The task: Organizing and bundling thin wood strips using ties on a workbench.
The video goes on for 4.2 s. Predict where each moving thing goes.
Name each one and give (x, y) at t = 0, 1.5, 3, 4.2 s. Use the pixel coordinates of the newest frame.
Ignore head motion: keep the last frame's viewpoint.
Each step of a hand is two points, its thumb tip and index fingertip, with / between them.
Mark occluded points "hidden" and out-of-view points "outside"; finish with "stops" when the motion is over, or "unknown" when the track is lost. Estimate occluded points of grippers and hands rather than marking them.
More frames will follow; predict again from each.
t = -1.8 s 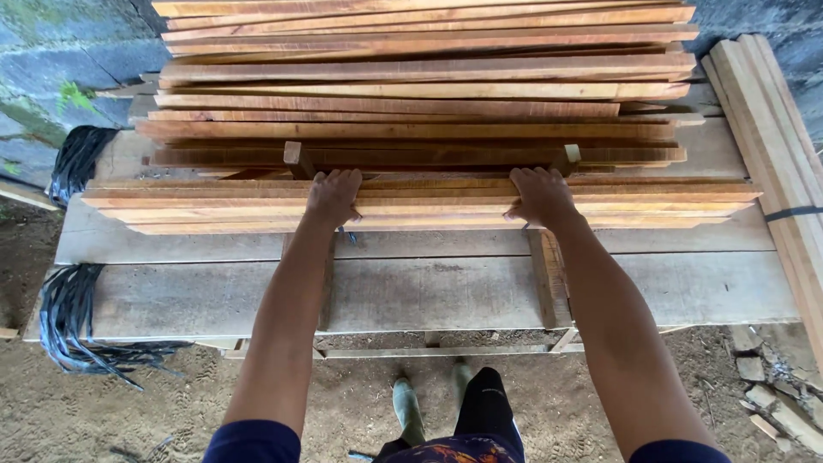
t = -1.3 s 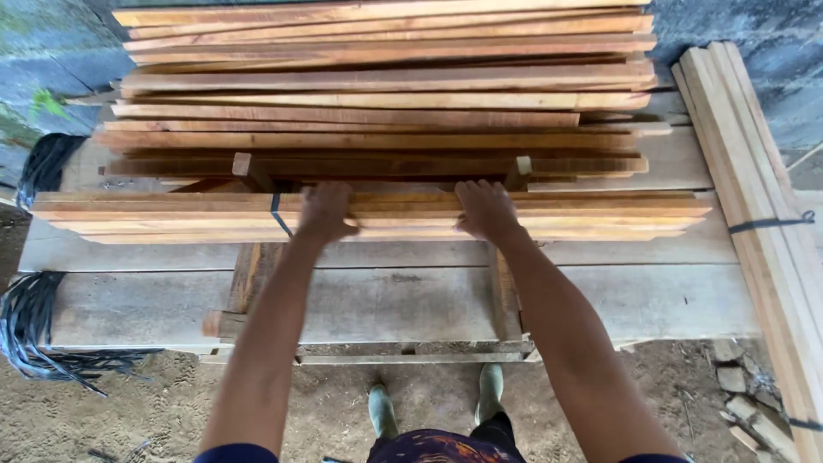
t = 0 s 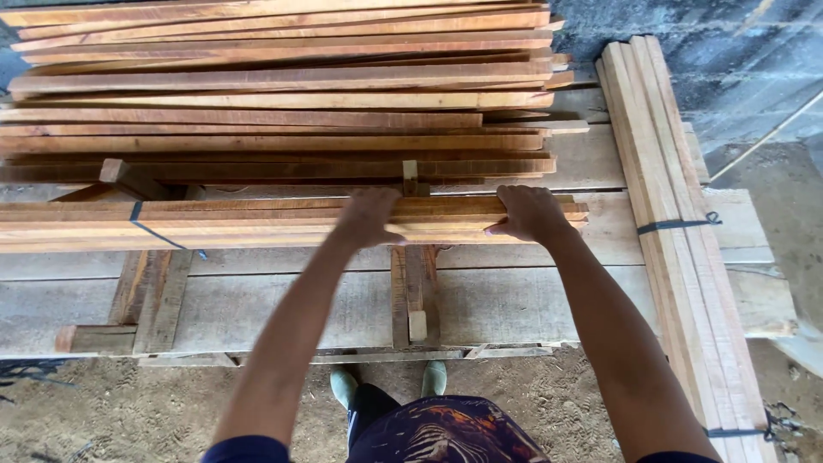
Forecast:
tied bundle of orange wood strips: (276, 223) (273, 221) (268, 224) (240, 221)
left hand: (402, 240)/(398, 195) (397, 232)/(414, 196) (240, 241)/(230, 204) (78, 238)/(60, 200)
right hand: (492, 233)/(504, 203) (426, 240)/(439, 199) (306, 237)/(317, 200) (160, 232)/(183, 200)

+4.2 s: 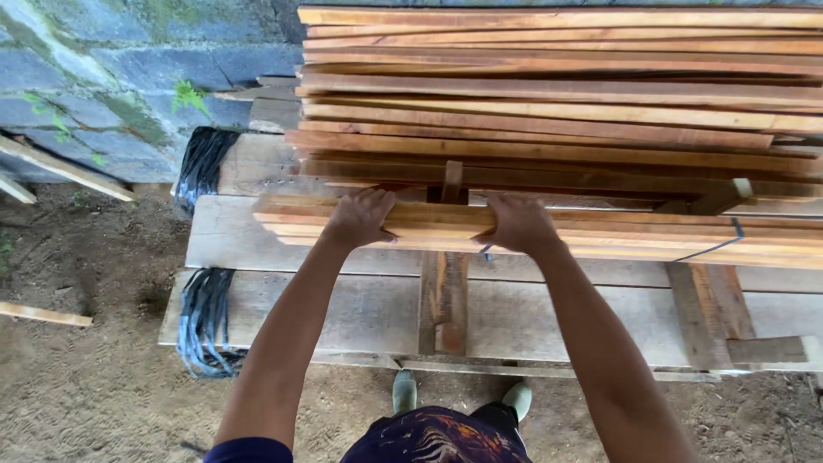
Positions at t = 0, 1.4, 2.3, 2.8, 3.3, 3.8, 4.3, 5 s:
tied bundle of orange wood strips: (598, 234) (566, 232) (565, 228) (559, 227) (564, 228) (573, 234) (586, 236) (563, 234)
left hand: (388, 241)/(389, 203) (241, 203)/(257, 194) (243, 196)/(254, 199) (235, 190)/(255, 190) (260, 189)/(267, 193) (363, 207)/(349, 191) (465, 255)/(464, 201) (519, 248)/(525, 208)
right hand: (478, 239)/(493, 209) (362, 236)/(373, 201) (350, 236)/(367, 199) (345, 233)/(364, 197) (340, 231)/(364, 196) (393, 237)/(384, 200) (516, 250)/(515, 211) (634, 254)/(646, 221)

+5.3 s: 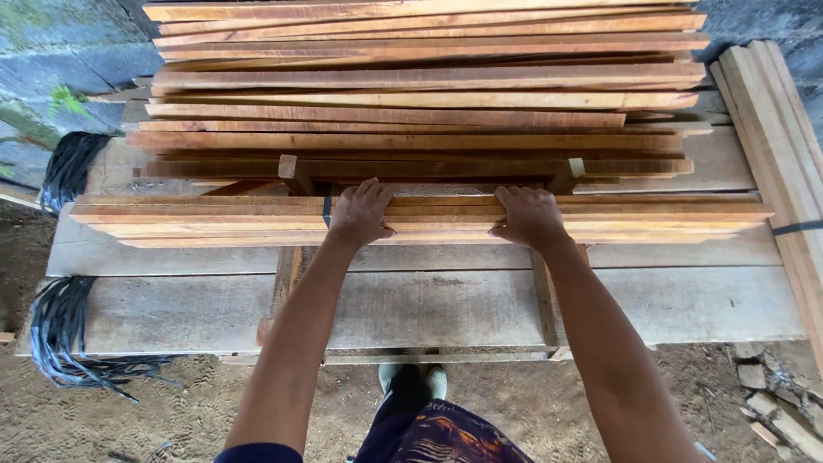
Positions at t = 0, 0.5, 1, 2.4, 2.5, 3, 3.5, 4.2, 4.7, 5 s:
tied bundle of orange wood strips: (431, 220) (428, 232) (430, 265) (432, 239) (431, 237) (430, 239) (430, 234) (429, 199) stops
left hand: (389, 234)/(389, 193) (386, 246)/(382, 214) (384, 278)/(380, 242) (417, 259)/(414, 224) (390, 253)/(377, 221) (358, 270)/(379, 233) (351, 261)/(381, 222) (347, 203)/(352, 179) (373, 198)/(378, 164) (408, 215)/(402, 166)
right hand: (495, 233)/(502, 201) (500, 243)/(504, 212) (502, 277)/(498, 243) (468, 252)/(477, 221) (494, 251)/(509, 221) (520, 270)/(513, 231) (531, 261)/(516, 222) (543, 201)/(534, 168) (511, 210)/(534, 162) (439, 212)/(444, 166)

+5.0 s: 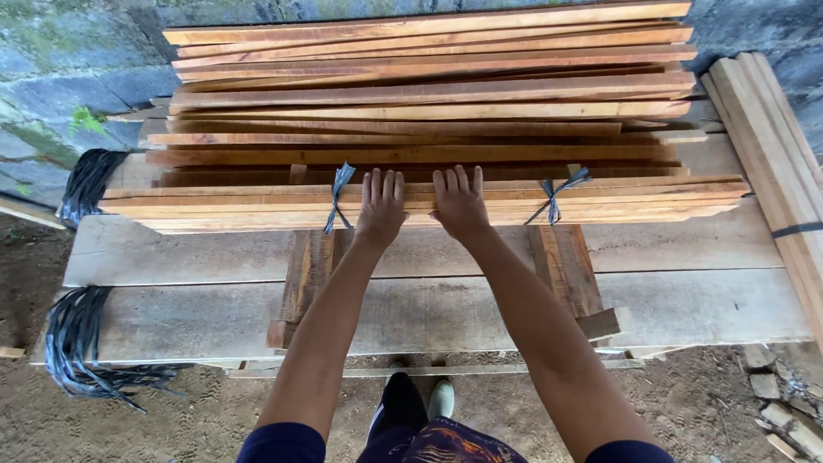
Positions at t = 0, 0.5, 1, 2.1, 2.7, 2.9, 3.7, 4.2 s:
tied bundle of orange wood strips: (431, 203) (427, 204) (426, 204) (432, 208) (425, 212) (424, 212) (414, 214) (417, 253)
left hand: (404, 221)/(398, 172) (406, 217)/(397, 177) (404, 214)/(395, 184) (417, 224)/(411, 184) (432, 222)/(438, 189) (388, 225)/(388, 195) (354, 221)/(368, 200) (354, 260)/(371, 241)
right hand: (434, 217)/(438, 173) (446, 219)/(460, 177) (474, 216)/(465, 178) (488, 223)/(498, 188) (484, 223)/(490, 191) (492, 224)/(490, 191) (494, 220)/(487, 208) (497, 256)/(489, 247)

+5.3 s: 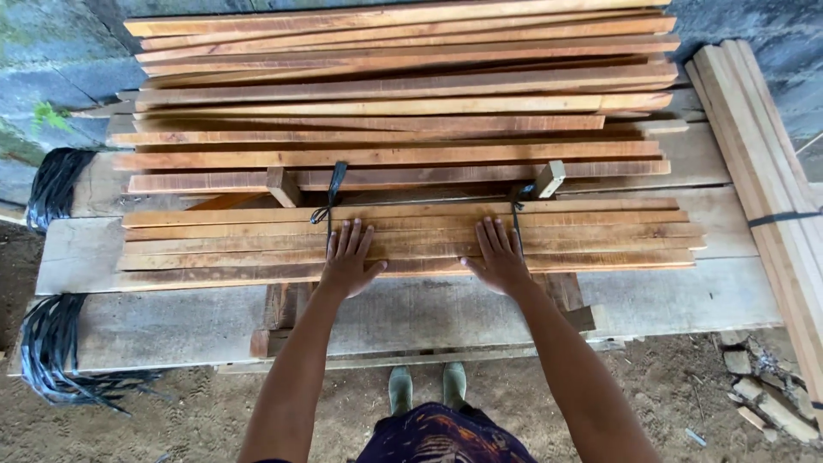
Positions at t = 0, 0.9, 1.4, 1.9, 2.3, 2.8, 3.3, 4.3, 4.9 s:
tied bundle of orange wood strips: (418, 240) (414, 236) (416, 235) (422, 231) (487, 188) (718, 229) outside outside outside
left hand: (386, 264)/(371, 228) (390, 267)/(395, 285) (352, 247)/(352, 261) (349, 248)/(343, 249) (389, 191)/(369, 183) (600, 181)/(569, 165) outside/(755, 195) outside outside/(798, 212)
right hand: (465, 262)/(477, 224) (457, 196)/(458, 195) (442, 186)/(464, 204) (457, 195)/(489, 210) (569, 168)/(605, 180) outside outside outside outside

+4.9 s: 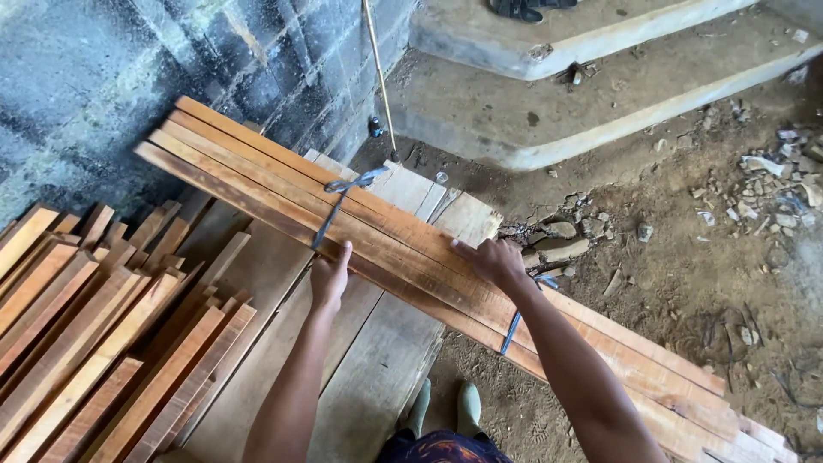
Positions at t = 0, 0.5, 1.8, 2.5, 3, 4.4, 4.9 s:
tied bundle of orange wood strips: (418, 268) (422, 254) (413, 243) (400, 235) (294, 228) stops
left hand: (349, 244)/(344, 261) (369, 250)/(361, 258) (384, 243)/(361, 242) (387, 267)/(383, 248) (280, 381)/(265, 354) outside outside
right hand: (456, 247)/(478, 268) (456, 241)/(476, 256) (451, 225)/(466, 217) (420, 244)/(440, 213) (337, 316)/(344, 274) outside outside

